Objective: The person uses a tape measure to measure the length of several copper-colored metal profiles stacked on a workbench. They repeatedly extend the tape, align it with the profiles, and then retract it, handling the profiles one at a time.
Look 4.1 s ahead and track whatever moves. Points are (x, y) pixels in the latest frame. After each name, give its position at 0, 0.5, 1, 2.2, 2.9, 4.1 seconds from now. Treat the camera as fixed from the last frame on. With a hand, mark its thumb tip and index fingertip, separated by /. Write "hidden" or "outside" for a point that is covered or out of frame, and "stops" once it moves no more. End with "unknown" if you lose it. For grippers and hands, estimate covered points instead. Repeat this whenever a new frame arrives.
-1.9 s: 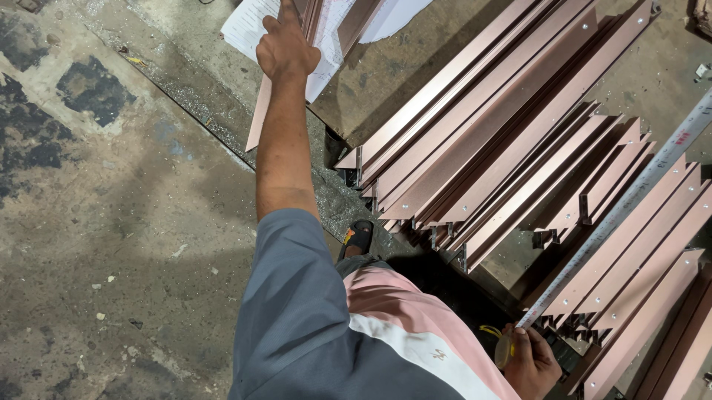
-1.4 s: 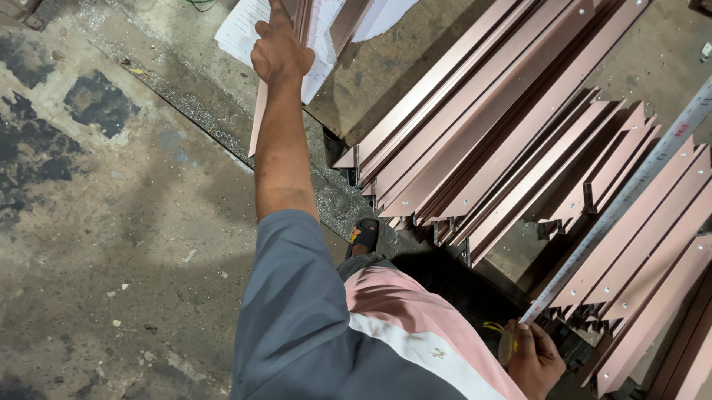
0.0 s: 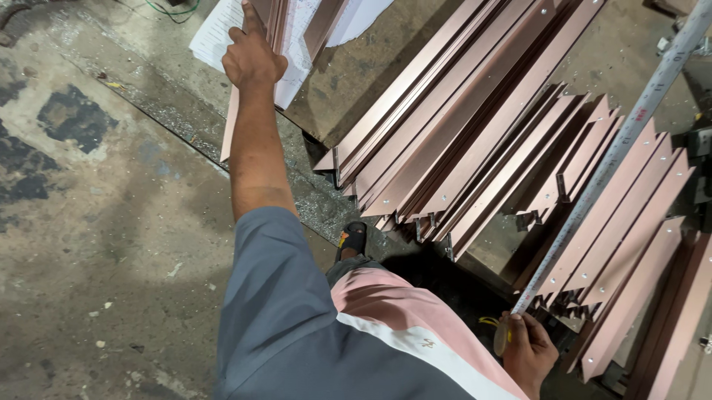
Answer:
tape measure: (606, 172) (610, 155) (555, 200) (621, 370) (675, 362) (579, 283)
copper-colored mitred metal profile: (639, 229) (639, 229) (639, 229) (639, 229) (645, 253) (619, 237)
left hand: (277, 62)/outside (273, 63)/outside (278, 65)/outside (604, 280)/(604, 256) (603, 258)/(639, 226) (606, 248)/(569, 211)
right hand: (517, 316)/(515, 313) (523, 317)/(519, 314) (500, 313)/(500, 308) (589, 394)/(583, 386) (629, 398)/(622, 390) outside

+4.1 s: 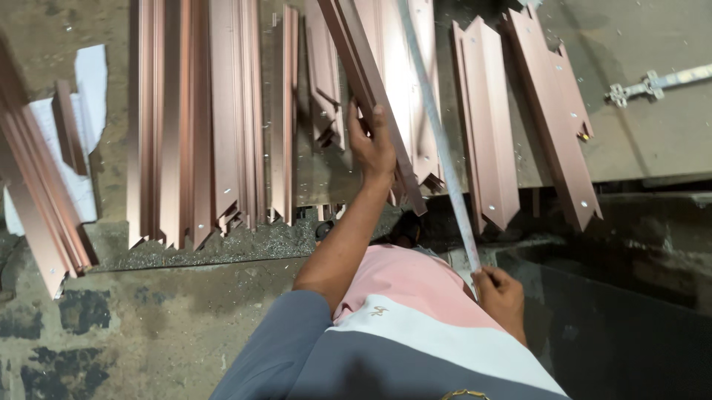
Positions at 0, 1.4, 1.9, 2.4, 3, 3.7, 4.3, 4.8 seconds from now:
tape measure: (438, 142) (405, 229) (405, 231) (400, 229) (393, 222) (459, 223) (512, 225) (598, 224)
copper-colored mitred metal profile: (369, 94) hidden (357, 185) (351, 180) (346, 176) (334, 175) (457, 186) (487, 123)
right hand: (479, 273)/(478, 270) (468, 299)/(469, 296) (470, 301)/(469, 301) (470, 301)/(468, 302) (468, 300)/(468, 302) (474, 287)/(473, 284) (503, 288)/(501, 284) (555, 296)/(553, 293)

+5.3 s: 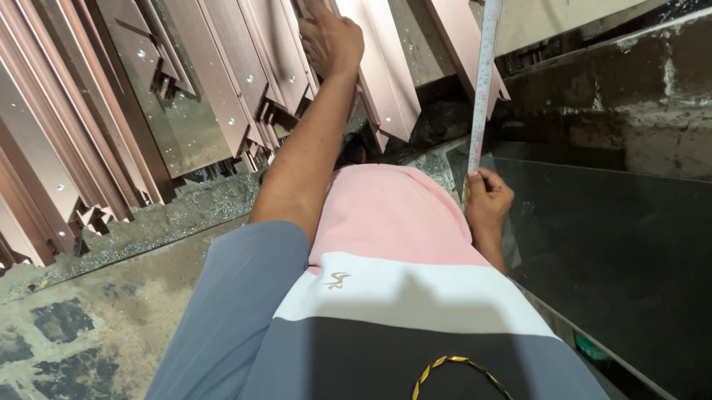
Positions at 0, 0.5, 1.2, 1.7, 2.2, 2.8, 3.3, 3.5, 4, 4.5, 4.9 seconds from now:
tape measure: (482, 94) (484, 114) (492, 95) (486, 69) (479, 58) (405, 51) (371, 25) (370, 23) (392, 122) (376, 129) (398, 129)
copper-colored mitred metal profile: (315, 17) (325, 58) stops
copper-colored mitred metal profile: (387, 69) (387, 69) (387, 69) (380, 28) (360, 20) outside outside outside (346, 81) (336, 90) (347, 85)
left hand: (344, 20)/outside (411, 50)/(388, 21) (418, 116)/(406, 46) (420, 98)/(427, 61) (386, 72)/(348, 24) (365, 47)/(351, 24) (361, 46)/(348, 14) (363, 39)/(347, 9) (323, 48)/(316, 27) (306, 56)/(302, 41) (323, 45)/(311, 38)
right hand: (474, 173)/(471, 170) (474, 180)/(472, 176) (475, 181)/(474, 177) (473, 173)/(470, 170) (475, 178)/(473, 175) (458, 206)/(456, 206) (452, 189)/(450, 187) (454, 190)/(453, 187) (445, 196)/(446, 190) (437, 198)/(436, 193) (441, 191)/(442, 187)

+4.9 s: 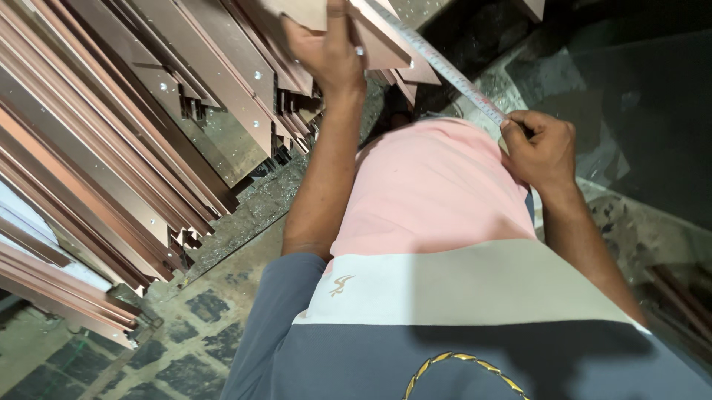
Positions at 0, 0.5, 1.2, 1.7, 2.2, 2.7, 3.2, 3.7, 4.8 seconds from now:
tape measure: (439, 64) (488, 6) outside outside outside outside outside outside outside
copper-colored mitred metal profile: (367, 36) outside (385, 0) stops
left hand: outside outside (401, 21)/(401, 5) outside/(451, 388) outside/(448, 365) outside/(446, 370) (297, 95)/(318, 108) unknown
right hand: (509, 123)/(509, 118) (536, 95)/(537, 90) (557, 69)/(555, 67) (537, 50)/(530, 46) (532, 53)/(526, 49) (532, 63)/(526, 60) (533, 60)/(527, 58) (527, 59)/(525, 55) (506, 61)/(502, 60)

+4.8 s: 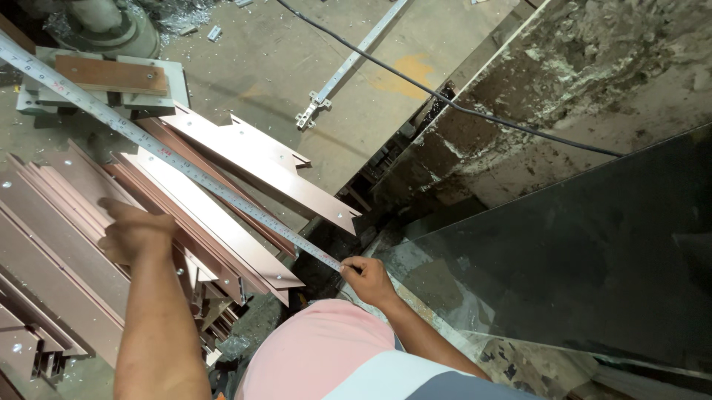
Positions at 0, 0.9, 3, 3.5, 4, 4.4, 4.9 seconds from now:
tape measure: (178, 163) (219, 220) (265, 285) (287, 268) (326, 218) (324, 183) (320, 176)
copper-colored mitred metal profile: (106, 194) (76, 246) hidden hidden (189, 302) (146, 345) outside
left hand: (164, 213)/(97, 208) (112, 244)/(81, 239) unknown
right hand: (342, 267)/(341, 267) (351, 285)/(350, 283) (353, 292)/(352, 288) (356, 287)/(356, 285) (365, 267)/(364, 265) (370, 261)/(368, 260) (371, 255)/(369, 253)

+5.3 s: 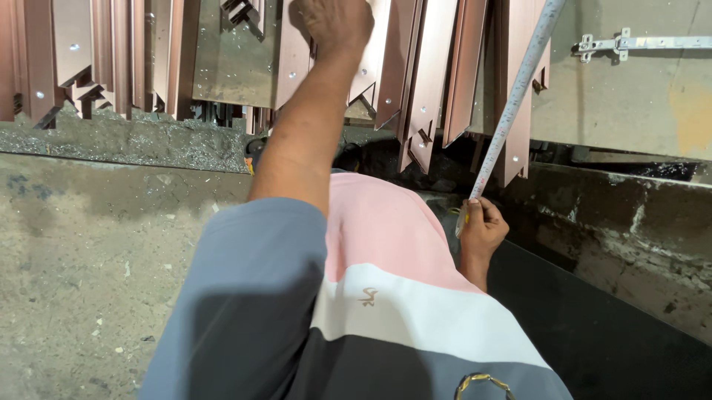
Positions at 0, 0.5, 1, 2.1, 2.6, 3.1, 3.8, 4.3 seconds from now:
tape measure: (512, 109) (525, 89) (476, 79) (436, 111) (419, 155) (468, 143) (511, 76) (500, 83)
copper-colored mitred metal profile: (370, 61) outside outside (395, 23) (380, 55) (369, 78) outside (380, 20)
right hand: (475, 201)/(472, 197) (473, 204)/(470, 200) (458, 215)/(456, 212) (453, 228)/(451, 227) (447, 229)/(447, 228) (457, 217)/(455, 216) (468, 208)/(466, 205) (467, 205)/(465, 201)

